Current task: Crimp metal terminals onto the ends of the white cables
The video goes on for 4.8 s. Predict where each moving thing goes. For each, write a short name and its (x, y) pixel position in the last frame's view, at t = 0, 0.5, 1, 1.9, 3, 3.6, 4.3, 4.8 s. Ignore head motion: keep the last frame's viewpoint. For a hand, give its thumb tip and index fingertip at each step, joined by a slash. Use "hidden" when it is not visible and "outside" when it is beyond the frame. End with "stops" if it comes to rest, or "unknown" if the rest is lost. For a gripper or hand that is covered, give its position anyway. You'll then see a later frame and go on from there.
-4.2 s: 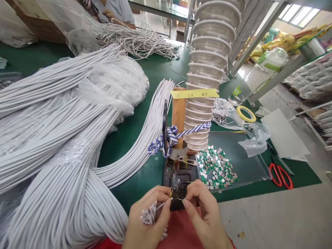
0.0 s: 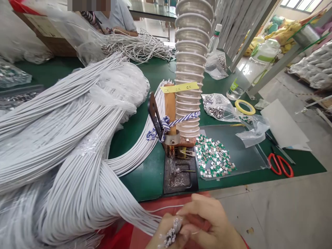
bunch of white cables: (171, 234) (158, 225) (154, 219) (150, 202) (149, 200) stops
small green and silver connector: hidden hidden hidden (204, 164) (177, 187) (178, 188) (175, 184) (176, 186)
left hand: (187, 231)/(185, 243) (179, 213)/(184, 222) (178, 206)/(181, 219) (171, 193)/(177, 197) (170, 187)/(174, 194) (170, 186)/(174, 194) (168, 184)/(171, 190) (167, 184)/(171, 192)
right hand: (183, 229)/(178, 223) (179, 211)/(175, 214) (180, 207)/(175, 212) (208, 164)/(205, 165) (179, 188)/(178, 186) (178, 195)/(180, 186) (178, 183)/(180, 191) (181, 184)/(185, 192)

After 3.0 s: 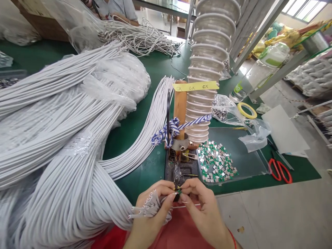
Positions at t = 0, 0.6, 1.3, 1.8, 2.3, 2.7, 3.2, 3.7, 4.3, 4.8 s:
left hand: (172, 192)/(176, 200) (171, 192)/(176, 201) (169, 190)/(174, 197) (168, 190)/(172, 198) (171, 193)/(175, 199) (171, 191)/(172, 207) (175, 194)/(179, 200) (170, 191)/(172, 204) (168, 189)/(173, 199) (168, 191)/(172, 201)
right hand: (182, 194)/(180, 192) (180, 201)/(182, 191) (181, 189)/(183, 198) (184, 190)/(189, 199) (181, 188)/(179, 195) (182, 191)/(176, 187) (181, 192)/(179, 191) (188, 187)/(191, 196) (182, 189)/(181, 195) (181, 190)/(179, 198)

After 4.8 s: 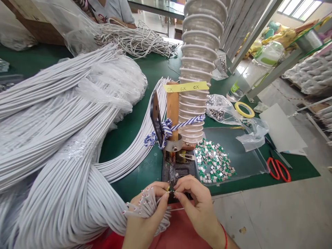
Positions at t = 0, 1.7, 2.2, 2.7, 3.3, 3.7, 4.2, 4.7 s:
bunch of white cables: (146, 205) hidden (168, 237) (149, 237) (145, 218) (146, 218) (146, 218) (148, 215)
small green and silver connector: (172, 193) (187, 242) hidden hidden hidden hidden hidden hidden
small green and silver connector: hidden hidden hidden hidden hidden hidden (204, 174) (179, 199)
right hand: (177, 192)/(176, 200) (191, 230)/(187, 242) (178, 228)/(175, 230) (174, 221)/(175, 226) (181, 211)/(175, 220) (207, 171)/(205, 171) (207, 174)/(206, 179) (184, 198)/(178, 202)

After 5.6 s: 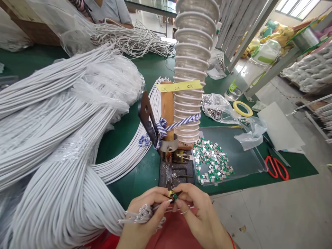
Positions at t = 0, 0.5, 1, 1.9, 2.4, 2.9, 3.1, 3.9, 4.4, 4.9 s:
bunch of white cables: (143, 214) (143, 214) (143, 210) (143, 207) (141, 207) (142, 207) (143, 206) (147, 206) (146, 210) (146, 210)
small green and silver connector: (175, 197) (173, 198) (174, 197) (172, 192) stops
left hand: (167, 199)/(172, 207) (167, 199)/(172, 209) (166, 198)/(170, 208) (164, 191)/(170, 202) (163, 193)/(169, 204) (163, 192)/(168, 202) (164, 192)/(169, 202) (165, 193)/(165, 208) (168, 197)/(173, 204) (167, 197)/(172, 208)
right hand: (177, 201)/(172, 195) (176, 203)/(173, 197) (177, 202)/(173, 194) (177, 189)/(179, 198) (176, 190)/(177, 199) (180, 190)/(182, 196) (175, 193)/(175, 196) (177, 194)/(168, 188) (174, 195)/(169, 189) (175, 197)/(175, 193)

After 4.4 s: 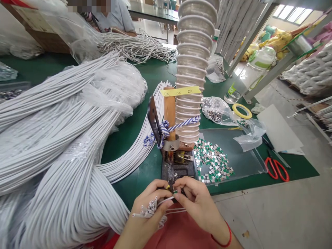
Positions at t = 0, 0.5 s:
right hand: (175, 194)/(170, 188) (176, 196)/(176, 192)

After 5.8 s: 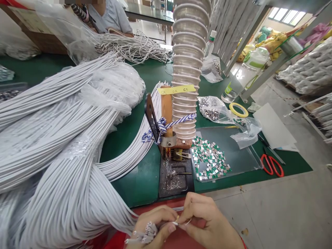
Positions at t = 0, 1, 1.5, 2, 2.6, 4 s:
bunch of white cables: (147, 233) (143, 209) (145, 206) stops
small green and silver connector: hidden (217, 168) (219, 172) (176, 193) (174, 192) (173, 192)
left hand: (176, 222)/(177, 233) (168, 201)/(172, 212) (172, 198)/(173, 207) (171, 196)/(175, 204) (169, 192)/(172, 200) (166, 191)/(170, 200)
right hand: (178, 222)/(175, 232) (220, 168)/(217, 170) (219, 169)/(219, 175) (180, 192)/(179, 198) (177, 192)/(176, 197) (181, 191)/(182, 196)

